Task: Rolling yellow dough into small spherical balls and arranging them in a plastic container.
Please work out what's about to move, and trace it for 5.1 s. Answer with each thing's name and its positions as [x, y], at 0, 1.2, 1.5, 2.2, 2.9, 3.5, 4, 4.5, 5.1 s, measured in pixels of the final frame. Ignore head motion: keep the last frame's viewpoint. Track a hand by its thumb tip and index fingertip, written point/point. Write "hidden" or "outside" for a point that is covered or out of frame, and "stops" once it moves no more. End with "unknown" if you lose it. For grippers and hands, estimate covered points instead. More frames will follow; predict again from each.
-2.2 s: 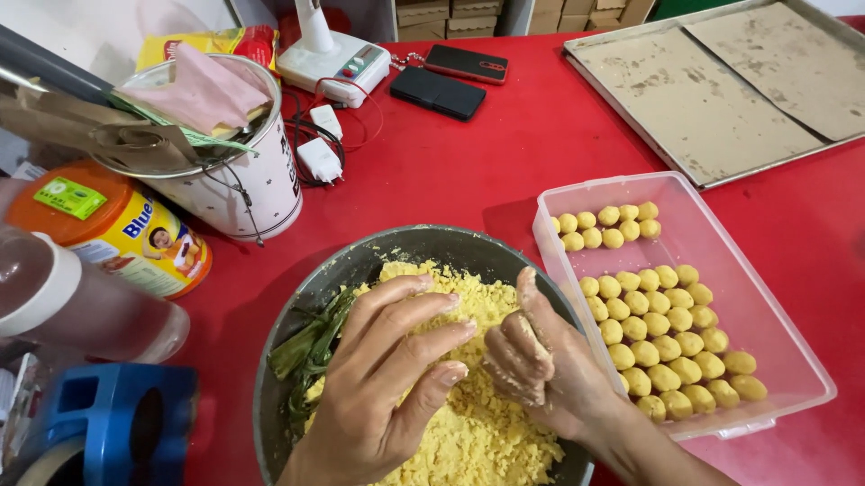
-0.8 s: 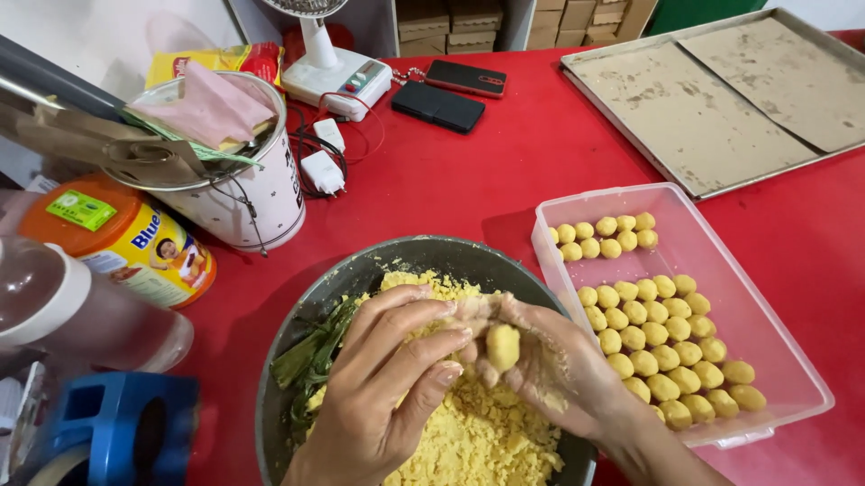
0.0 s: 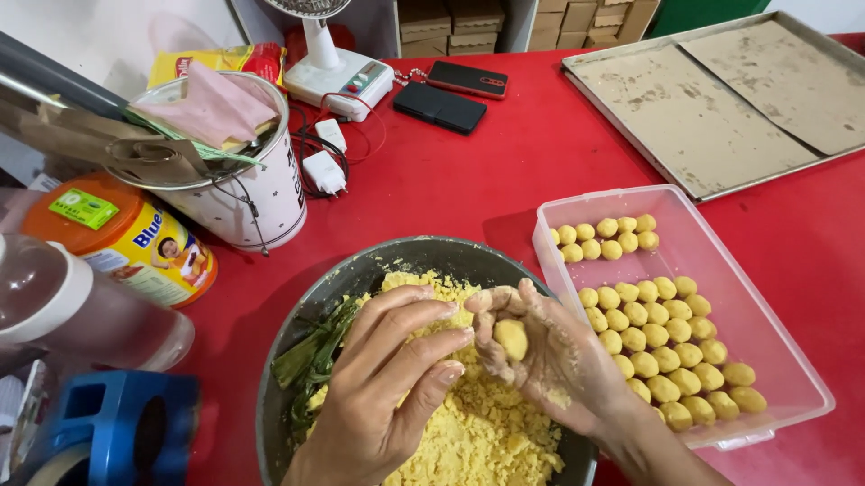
yellow dough ball: [510, 339] [528, 352] [533, 350] [546, 347] [556, 335] [515, 329] [533, 349] [532, 371] [516, 373]
left hand: [449, 366]/[464, 338] [420, 360]/[430, 332] [356, 367]/[376, 350] [322, 384]/[346, 354] [315, 388]/[339, 367] [338, 379]/[351, 354] [360, 377]/[365, 352] [347, 358]/[349, 328] [284, 384]/[312, 356]
right hand: [520, 284]/[472, 307] [532, 278]/[520, 357] [527, 291]/[545, 374] [545, 273]/[543, 362] [592, 262]/[518, 325] [529, 283]/[480, 290] [552, 265]/[499, 340] [496, 336]/[487, 357] [478, 348]/[450, 330]

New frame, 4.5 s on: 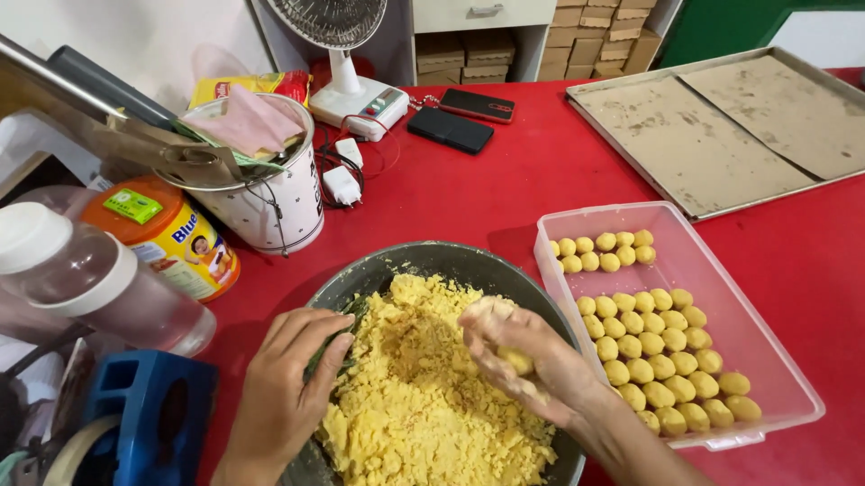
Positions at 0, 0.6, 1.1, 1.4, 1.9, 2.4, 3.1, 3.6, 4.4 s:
yellow dough ball: [514, 358] [501, 363] [498, 334] [494, 343] [512, 333] [495, 334] [481, 331] [457, 353] [440, 342]
left hand: [348, 342]/[351, 317] [291, 359]/[317, 338] [288, 360]/[314, 341] [287, 359]/[315, 340] [289, 358]/[316, 340] [288, 357]/[318, 337] [298, 355]/[323, 336] [448, 364]/[447, 338] [440, 357]/[437, 321]
right hand: [482, 325]/[473, 345] [467, 338]/[443, 323] [508, 284]/[466, 298] [476, 329]/[461, 340] [513, 283]/[508, 354] [524, 275]/[476, 327] [496, 331]/[459, 294] [454, 373]/[450, 300] [458, 359]/[455, 336]

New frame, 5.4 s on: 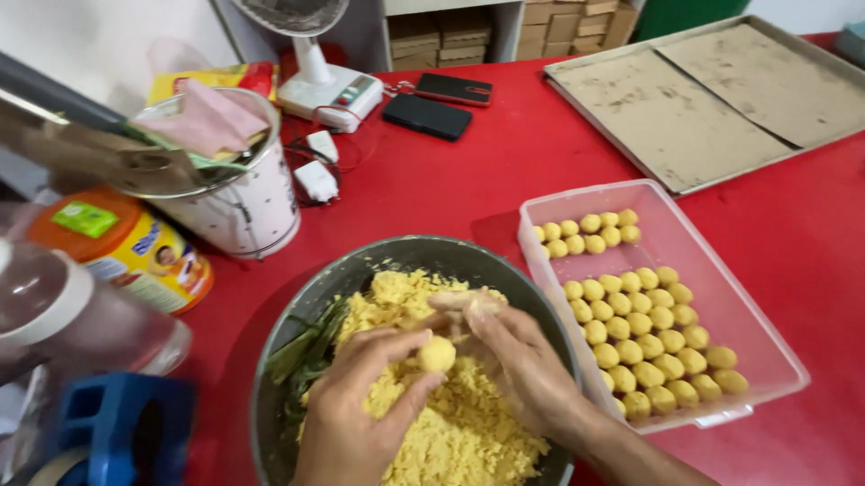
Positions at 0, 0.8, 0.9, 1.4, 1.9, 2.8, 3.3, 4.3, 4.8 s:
yellow dough ball: [435, 355] hidden hidden hidden hidden hidden [472, 334] [552, 268] [549, 269]
left hand: [435, 371]/[425, 338] [319, 346]/[330, 321] [325, 345]/[338, 321] [325, 343]/[340, 325] [328, 342]/[341, 325] [333, 345]/[345, 324] [333, 343]/[346, 327] [285, 363]/[299, 344] [276, 374]/[290, 347]
right hand: [474, 311]/[429, 301] [457, 318]/[430, 332] [468, 311]/[428, 320] [471, 306]/[463, 346] [494, 287]/[498, 357] [456, 332]/[447, 357] [461, 339]/[447, 328] [576, 260]/[564, 271] [542, 270]/[573, 278]

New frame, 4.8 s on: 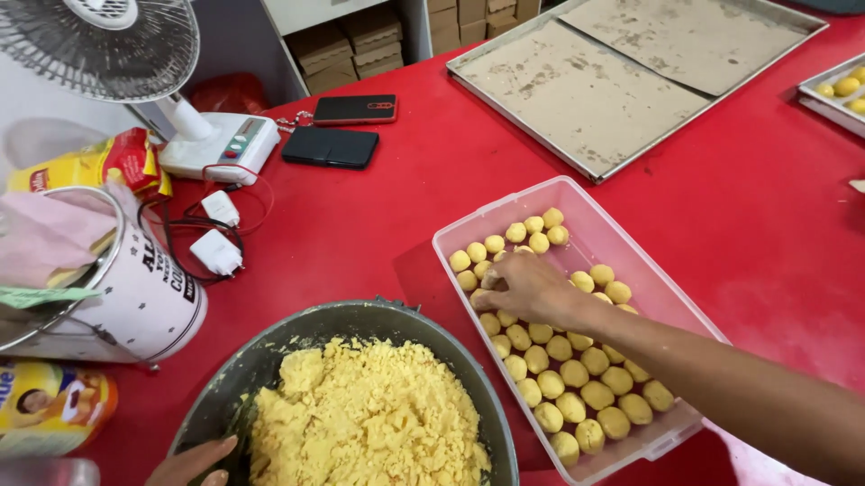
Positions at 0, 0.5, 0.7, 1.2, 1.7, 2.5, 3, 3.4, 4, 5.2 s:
yellow dough ball: [480, 298] [425, 334] outside outside outside outside hidden hidden hidden hidden
left hand: [221, 474]/[234, 436] outside/[277, 427] outside/[325, 468] outside/[298, 461] outside/[291, 471] outside outside outside outside outside
right hand: [472, 301]/[504, 304] [429, 333]/[421, 346] outside outside/[299, 479] outside [336, 399]/[309, 456] [323, 460]/[300, 452] [329, 435]/[312, 450] [349, 400]/[372, 479] [346, 416]/[370, 475]

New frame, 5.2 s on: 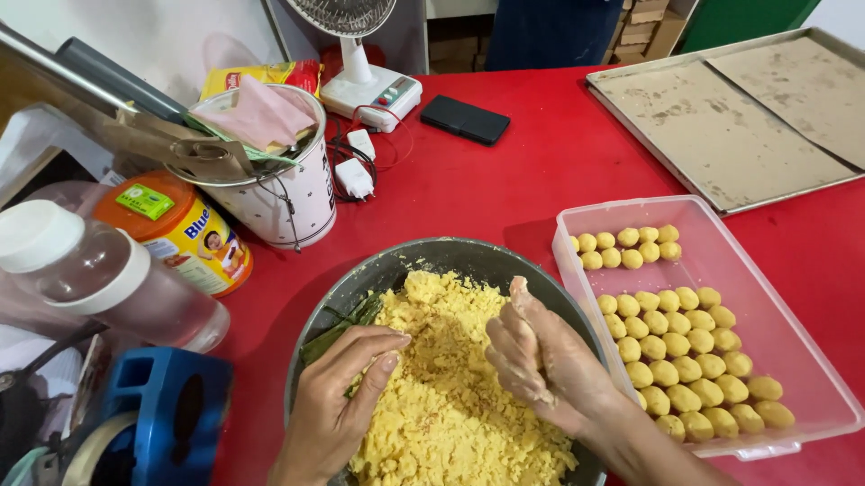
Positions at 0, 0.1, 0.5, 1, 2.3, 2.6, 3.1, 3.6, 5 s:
yellow dough ball: hidden hidden [529, 356] [524, 337] [511, 343] [532, 350] [539, 351] [503, 328] [536, 325]
right hand: [515, 297]/[522, 349] [526, 280]/[539, 360] [528, 285]/[528, 375] [517, 279]/[465, 286] [508, 304]/[458, 304] [528, 281]/[477, 318] [531, 272]/[535, 353] [503, 297]/[473, 341] [534, 271]/[528, 338]

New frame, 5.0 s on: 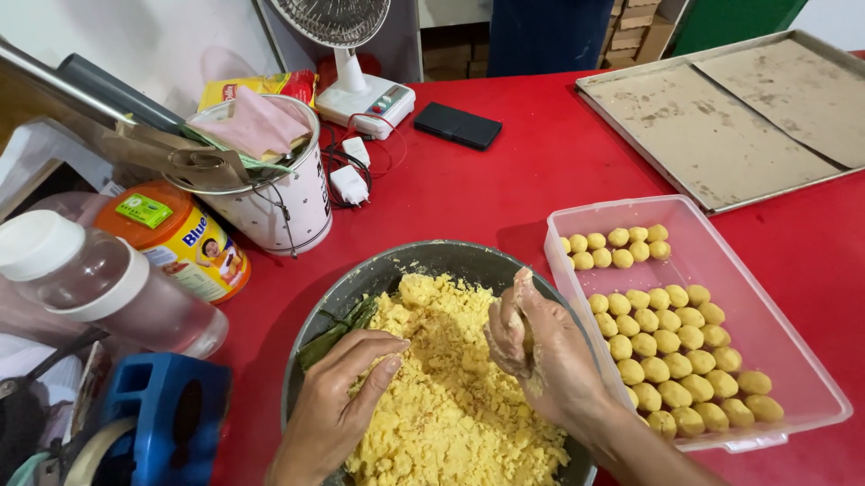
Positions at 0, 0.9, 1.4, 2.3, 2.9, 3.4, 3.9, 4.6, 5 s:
yellow dough ball: [523, 331] [472, 326] [481, 340] [579, 279] [579, 279] hidden hidden hidden hidden
handful of crumbly yellow dough: hidden hidden hidden hidden hidden hidden hidden [507, 362] [526, 371]
right hand: [521, 277]/[516, 344] [464, 349]/[447, 316] [454, 357]/[438, 344] [595, 274]/[585, 246] [595, 274]/[579, 277] [505, 420]/[459, 355] [496, 369]/[475, 378] [483, 390]/[481, 345] [511, 350]/[513, 352]

